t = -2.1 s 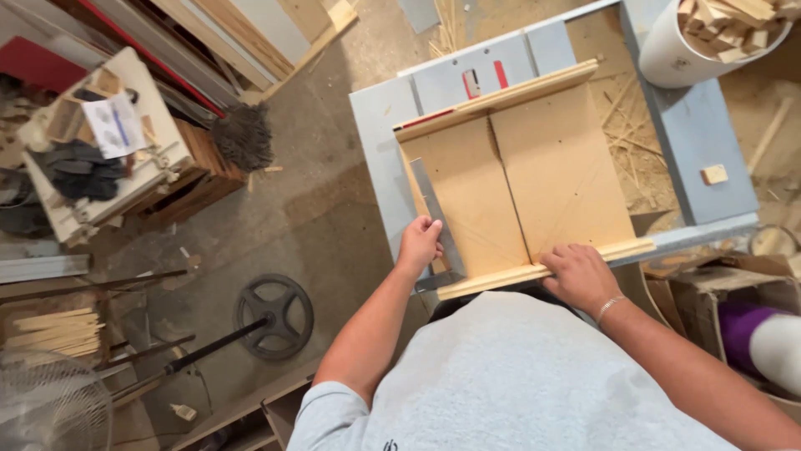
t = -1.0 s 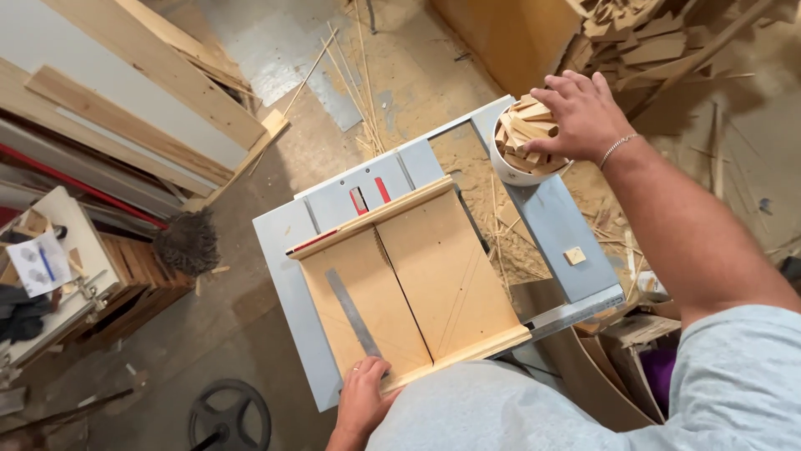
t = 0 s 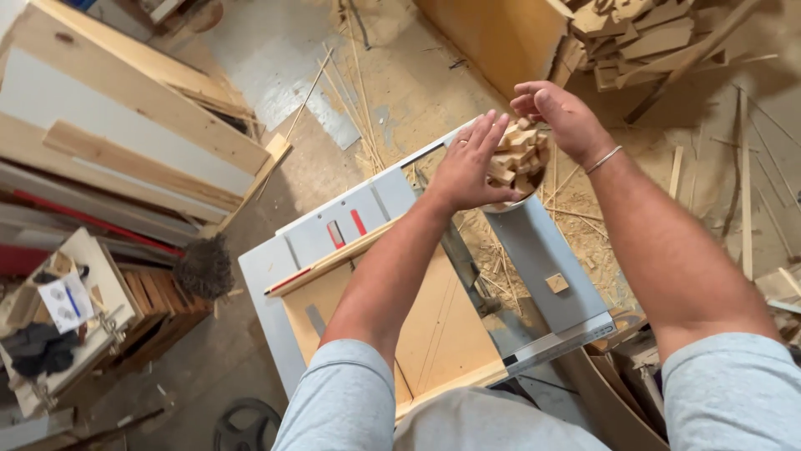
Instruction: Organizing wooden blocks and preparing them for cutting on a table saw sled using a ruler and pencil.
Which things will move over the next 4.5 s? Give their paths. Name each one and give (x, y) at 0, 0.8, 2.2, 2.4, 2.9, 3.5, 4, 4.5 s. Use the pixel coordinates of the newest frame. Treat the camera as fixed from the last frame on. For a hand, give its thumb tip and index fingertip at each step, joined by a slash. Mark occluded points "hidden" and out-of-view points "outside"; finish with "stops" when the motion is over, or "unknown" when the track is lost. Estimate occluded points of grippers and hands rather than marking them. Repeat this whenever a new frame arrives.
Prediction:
bundle of wooden blocks: (519, 148) (512, 158) (466, 220) (417, 322) (425, 370) stops
left hand: (518, 207)/(506, 118) (517, 173)/(515, 130) (487, 228)/(466, 183) (429, 324)/(417, 294) (436, 317)/(422, 286) (521, 176)/(507, 144) (515, 172)/(504, 149) (512, 160)/(508, 152)
right hand: (538, 92)/(516, 88) (531, 121)/(506, 121) (488, 183)/(463, 195) (424, 295)/(412, 292) (509, 178)/(526, 134) (522, 163)/(525, 136) (524, 168)/(523, 146) (524, 162)/(528, 145)

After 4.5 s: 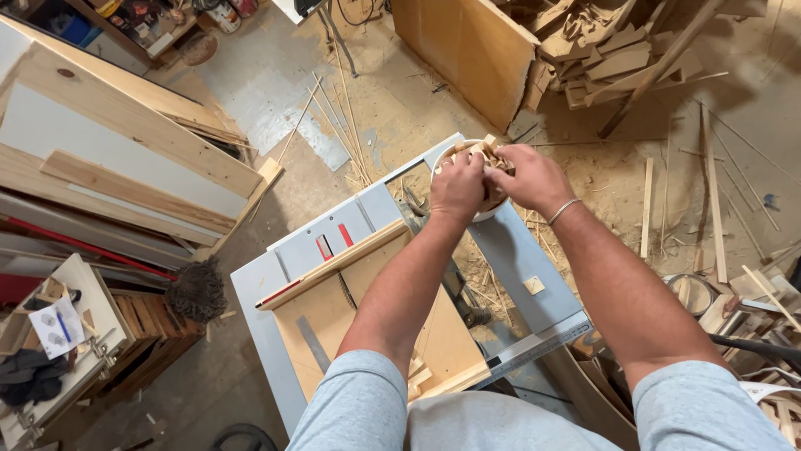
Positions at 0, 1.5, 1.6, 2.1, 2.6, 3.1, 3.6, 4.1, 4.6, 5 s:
metal try square: (314, 347) (314, 347) (314, 347) (314, 347) (316, 369) (319, 362) stops
bundle of wooden blocks: (418, 375) (418, 375) (418, 375) (418, 375) (405, 368) (408, 369) (391, 373) (381, 343) stops
small handful of wooden blocks: (476, 153) (418, 176) (398, 214) (377, 340) (367, 334) (367, 334) hidden hidden hidden hidden
wooden block: hidden (497, 203) (481, 226) (408, 330) (397, 327) (397, 327) hidden hidden hidden hidden
wooden block: hidden hidden hidden hidden hidden hidden (375, 342) (375, 404) (378, 413) (378, 413)
left hand: (481, 169)/(477, 162) (425, 181)/(414, 169) (406, 213)/(401, 201) (366, 348)/(360, 326) (342, 426)/(335, 424) (347, 414)/(339, 411) (360, 356)/(361, 345) (356, 407)/(354, 408) (351, 408)/(352, 407) (346, 393)/(348, 387)
right hand: (492, 170)/(495, 155) (492, 211)/(501, 208) (489, 236)/(496, 236) (416, 341)/(422, 329) (363, 410)/(347, 393) (401, 364)/(403, 358) (380, 350)/(378, 328) (389, 383)/(373, 363) (411, 385)/(413, 377) (401, 391)/(410, 385)

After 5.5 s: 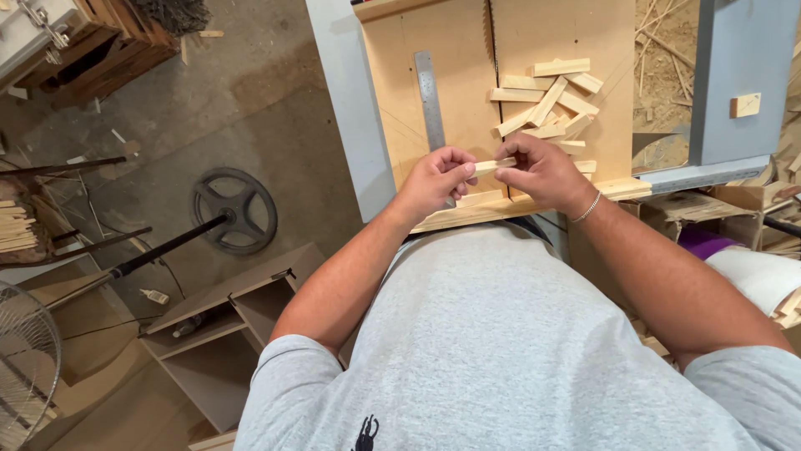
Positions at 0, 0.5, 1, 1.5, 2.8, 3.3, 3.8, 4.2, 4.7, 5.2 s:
wooden block: (493, 165) (481, 175) (480, 193) stops
wooden block: hidden (517, 163) (495, 170) (485, 145) (480, 180) stops
wooden block: (516, 121) (516, 121) (516, 121) (516, 121) (516, 121) (487, 141) (484, 153) (487, 164) (484, 173) (484, 173)
wooden block: (514, 95) (514, 95) (514, 95) (514, 95) (514, 95) (514, 95) (514, 95) (503, 96) (477, 143) (481, 145)
left hand: (473, 168)/(475, 160) (471, 176)/(465, 174) (474, 173)/(478, 149) (467, 162)/(465, 154) (461, 162)/(464, 155) (472, 164)/(468, 131) (467, 164)/(465, 156) (462, 169)/(452, 173) (462, 157)/(465, 121) (462, 156)/(459, 147)
right hand: (501, 171)/(501, 155) (529, 169)/(538, 160) (502, 168)/(490, 164) (502, 154)/(491, 145) (512, 180)/(507, 174) (486, 150)/(489, 140) (499, 143)/(490, 146) (510, 108)/(510, 98) (474, 137)/(468, 142) (520, 92)/(524, 81)

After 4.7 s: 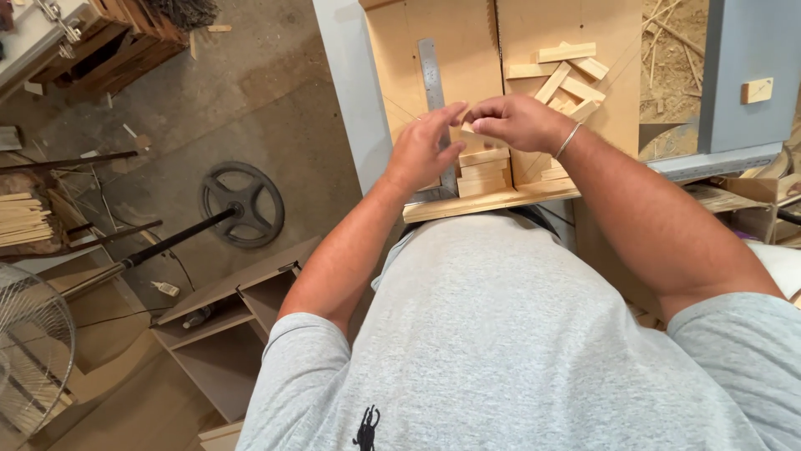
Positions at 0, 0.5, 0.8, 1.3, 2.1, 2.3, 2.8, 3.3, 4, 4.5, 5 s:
wooden block: (477, 129) (481, 132) (487, 147) (480, 151) stops
wooden block: (531, 70) (515, 71) (504, 84) (497, 115) (486, 135) (481, 140) stops
wooden block: hidden hidden hidden hidden (534, 119) (504, 120) (481, 129) stops
wooden block: hidden hidden hidden hidden hidden hidden (563, 145) (556, 151) (539, 129) (475, 98) (484, 102)
wooden block: (552, 83) (552, 83) (552, 83) (552, 83) (552, 83) (552, 83) (552, 83) (552, 83) (552, 83) (552, 83) (536, 98)
left hand: (462, 143)/(464, 107) (462, 143)/(459, 134) (468, 144)/(469, 139) (479, 119)/(477, 117) (473, 136)/(473, 131) (488, 127)/(491, 123) (462, 123)/(466, 126) (477, 114)/(472, 114) (486, 116)/(491, 113) (480, 103)/(477, 89) (468, 98)/(472, 105)
right hand: (473, 123)/(468, 128) (520, 77)/(525, 65) (510, 95)/(515, 88) (524, 98)/(517, 106) (549, 131)/(558, 116) (509, 142)/(519, 129) (574, 116)/(571, 112) (572, 158)/(579, 146) (548, 154)/(558, 140) (546, 116)/(547, 112) (540, 106)/(535, 108)

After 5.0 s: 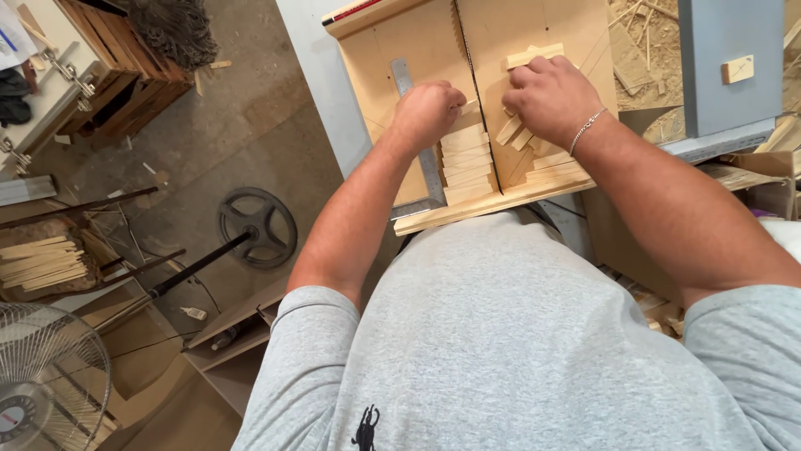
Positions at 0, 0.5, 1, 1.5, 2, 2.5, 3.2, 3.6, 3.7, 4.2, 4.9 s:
metal try square: (427, 163) (427, 163) (427, 163) (427, 163) (427, 163) (427, 163) (412, 137) (411, 137) (412, 136) (393, 134) (375, 131)
wooden block: (516, 100) (515, 59) (485, 92) (465, 103) (454, 111) stops
wooden block: (534, 55) (534, 55) (534, 55) (534, 55) (512, 65) (483, 100) (451, 97) (454, 107) (459, 101) stops
left hand: (449, 108)/(454, 114) (458, 105)/(460, 112) (476, 94)/(475, 98) (447, 99)/(453, 106) (443, 93)/(453, 93) (457, 114)/(461, 115) (398, 116)/(401, 128) (411, 174)/(416, 183) (415, 183)/(419, 191) (425, 153)/(427, 153) (449, 145)/(446, 116)
right hand: (519, 109)/(516, 110) (513, 70)/(510, 39) (500, 106)/(504, 90) (555, 90)/(557, 76) (509, 67)/(517, 67) (492, 106)/(488, 82) (454, 98)/(450, 95) (460, 98)/(447, 89) (480, 83)/(466, 77) (493, 128)/(492, 126) (485, 132)/(485, 125)

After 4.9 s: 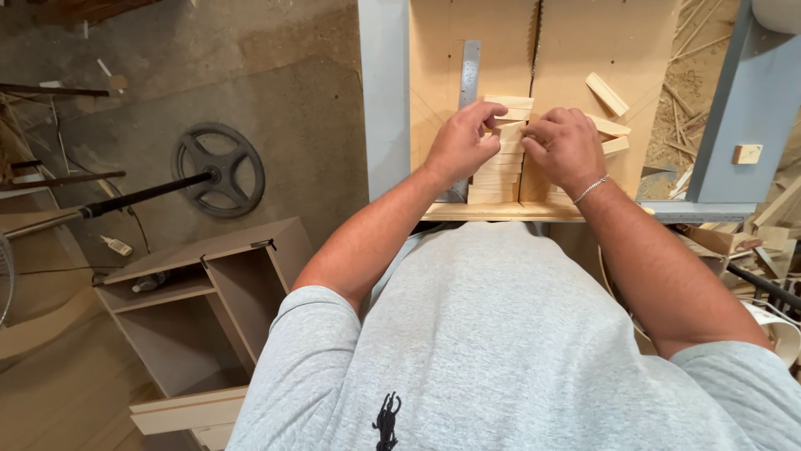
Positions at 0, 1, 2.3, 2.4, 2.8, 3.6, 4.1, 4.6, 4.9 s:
metal try square: (468, 94) (468, 94) (467, 113) (467, 115) (472, 117) (494, 116) (497, 111) (489, 110) (489, 109)
bundle of wooden blocks: (557, 150) (557, 150) (557, 150) (557, 150) (557, 150) (584, 135) (606, 138) (606, 118) (606, 118)
wooden block: (509, 132) (501, 140) (493, 123) (492, 124) (504, 136) stops
left hand: (496, 142)/(503, 112) (465, 141)/(473, 133) (462, 132)/(468, 123) (457, 131)/(461, 125) (454, 176)/(450, 182) (457, 195)/(461, 190) (465, 203)/(466, 189) (460, 223)/(461, 188) (458, 220)/(461, 189)
right hand: (525, 140)/(526, 134) (510, 145)/(506, 136) (514, 124)/(519, 128) (514, 127)/(518, 128) (573, 120)/(580, 119) (569, 148)/(576, 127) (553, 162)/(563, 125) (522, 108)/(511, 101) (528, 101)/(511, 95)

